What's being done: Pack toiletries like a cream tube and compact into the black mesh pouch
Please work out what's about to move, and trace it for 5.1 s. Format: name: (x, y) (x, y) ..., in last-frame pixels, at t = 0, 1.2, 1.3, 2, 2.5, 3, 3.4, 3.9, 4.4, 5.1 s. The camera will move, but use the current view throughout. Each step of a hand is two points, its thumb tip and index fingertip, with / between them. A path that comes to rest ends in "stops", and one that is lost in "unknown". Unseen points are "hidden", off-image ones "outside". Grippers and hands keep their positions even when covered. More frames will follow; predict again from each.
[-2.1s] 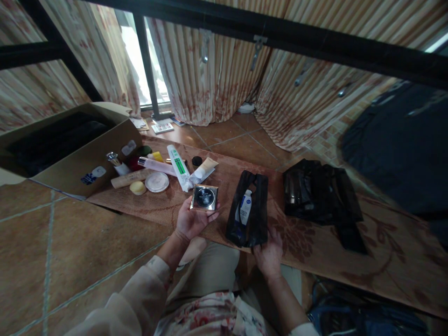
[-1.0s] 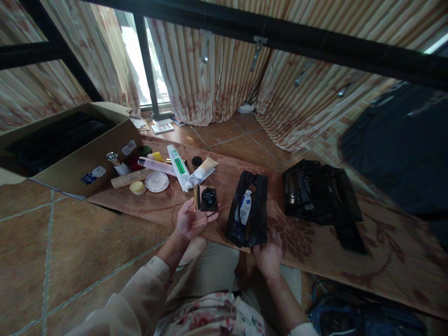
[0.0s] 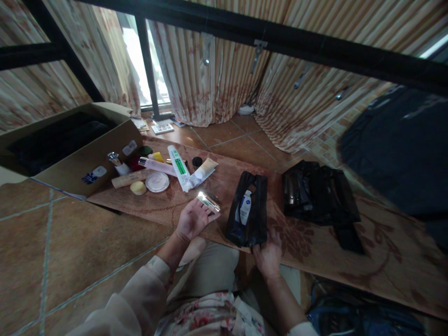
left hand: (200, 199)/(209, 196) (208, 214)/(203, 198) (210, 215)/(202, 199) (211, 214)/(203, 197) (209, 214)/(209, 196) (206, 208)/(205, 197) (210, 211)/(206, 193) (210, 215)/(202, 190) (201, 203)/(198, 183) (206, 209)/(205, 191)

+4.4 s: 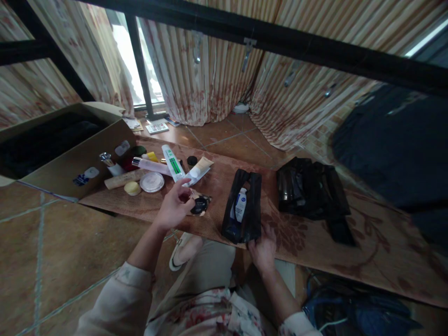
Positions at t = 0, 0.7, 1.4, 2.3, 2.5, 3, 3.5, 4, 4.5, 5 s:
left hand: (196, 201)/(193, 182) (201, 207)/(200, 190) (202, 208)/(202, 191) (201, 206)/(201, 191) (200, 206)/(201, 191) (200, 205)/(201, 191) (203, 207)/(201, 191) stops

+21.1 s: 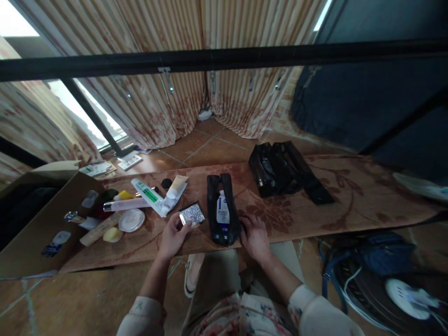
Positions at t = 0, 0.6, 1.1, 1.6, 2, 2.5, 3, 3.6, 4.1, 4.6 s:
square metallic compact: (191, 217) (186, 199) (222, 204) (225, 202) (224, 200) hidden hidden hidden (226, 200) (226, 202)
left hand: (191, 222)/(188, 215) (180, 206)/(180, 203) (221, 203)/(215, 186) (228, 207)/(226, 194) (227, 207)/(228, 195) (233, 208)/(236, 211) (226, 211)/(229, 213) (220, 206)/(219, 205) (227, 204)/(226, 203) (224, 211)/(228, 201)
right hand: (242, 226)/(238, 221) (250, 216)/(245, 216) stops

